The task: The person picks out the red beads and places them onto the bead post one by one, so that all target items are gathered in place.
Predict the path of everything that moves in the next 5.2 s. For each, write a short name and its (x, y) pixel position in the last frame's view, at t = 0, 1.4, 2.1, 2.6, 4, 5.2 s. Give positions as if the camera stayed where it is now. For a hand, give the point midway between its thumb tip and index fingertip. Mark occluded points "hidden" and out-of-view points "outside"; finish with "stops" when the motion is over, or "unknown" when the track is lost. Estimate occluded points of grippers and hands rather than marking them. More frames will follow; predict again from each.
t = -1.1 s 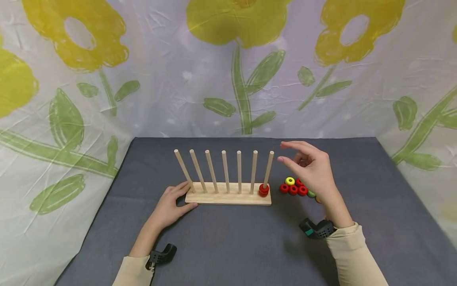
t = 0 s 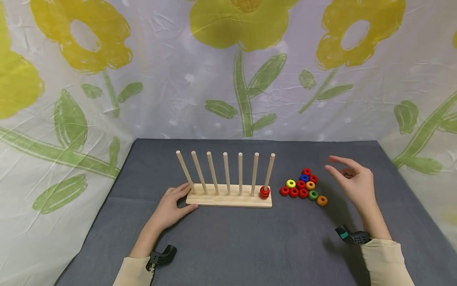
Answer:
right hand: (320, 163) (317, 174) (310, 177) (308, 178) (307, 179) (313, 174)

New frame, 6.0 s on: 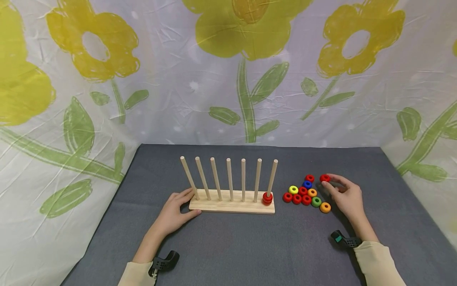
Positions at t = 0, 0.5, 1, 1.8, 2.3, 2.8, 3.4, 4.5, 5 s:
red wooden bead: (325, 179) (323, 176) (322, 174) (320, 171) (319, 171) (318, 170) (315, 171) (305, 164) (300, 161)
right hand: (317, 178) (315, 176) (314, 174) (312, 172) (311, 172) (310, 172) (307, 172) (298, 166) (292, 163)

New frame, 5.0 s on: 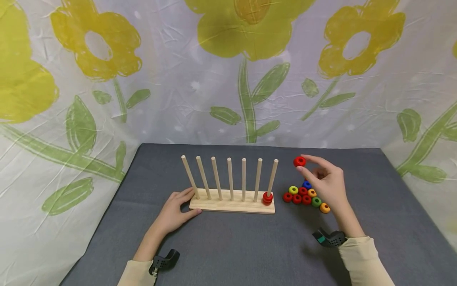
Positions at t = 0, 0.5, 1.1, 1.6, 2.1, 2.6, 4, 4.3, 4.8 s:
red wooden bead: (300, 161) (296, 161) (294, 159) (291, 158) (289, 156) (287, 155) (276, 161) stops
right hand: (292, 163) (289, 162) (287, 161) (284, 160) (283, 157) (280, 157) (269, 162) stops

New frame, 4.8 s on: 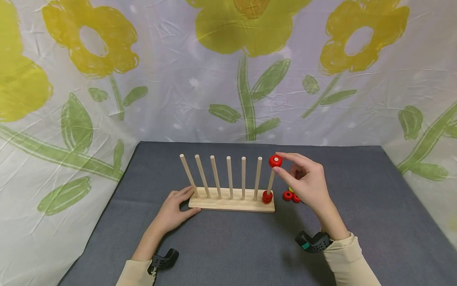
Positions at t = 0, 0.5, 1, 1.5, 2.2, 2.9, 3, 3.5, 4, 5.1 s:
red wooden bead: (276, 161) (276, 161) (275, 161) (268, 192) stops
right hand: (270, 162) (269, 162) (269, 163) (270, 163) (268, 164) (282, 164) (285, 164) (298, 166) (309, 166) (315, 171)

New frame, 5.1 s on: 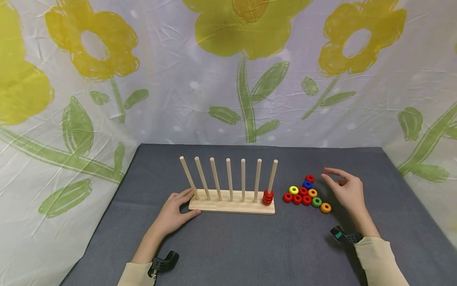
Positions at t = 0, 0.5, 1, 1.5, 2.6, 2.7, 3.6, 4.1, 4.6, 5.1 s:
right hand: (315, 172) (312, 176) (307, 178) (304, 178) (304, 179) (305, 179) (307, 177) (307, 178) (308, 175) (307, 173)

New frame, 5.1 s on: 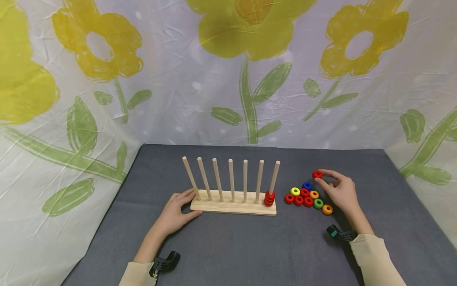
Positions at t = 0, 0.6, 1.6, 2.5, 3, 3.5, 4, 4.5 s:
red wooden bead: (317, 174) (316, 170) (316, 168) (316, 167) stops

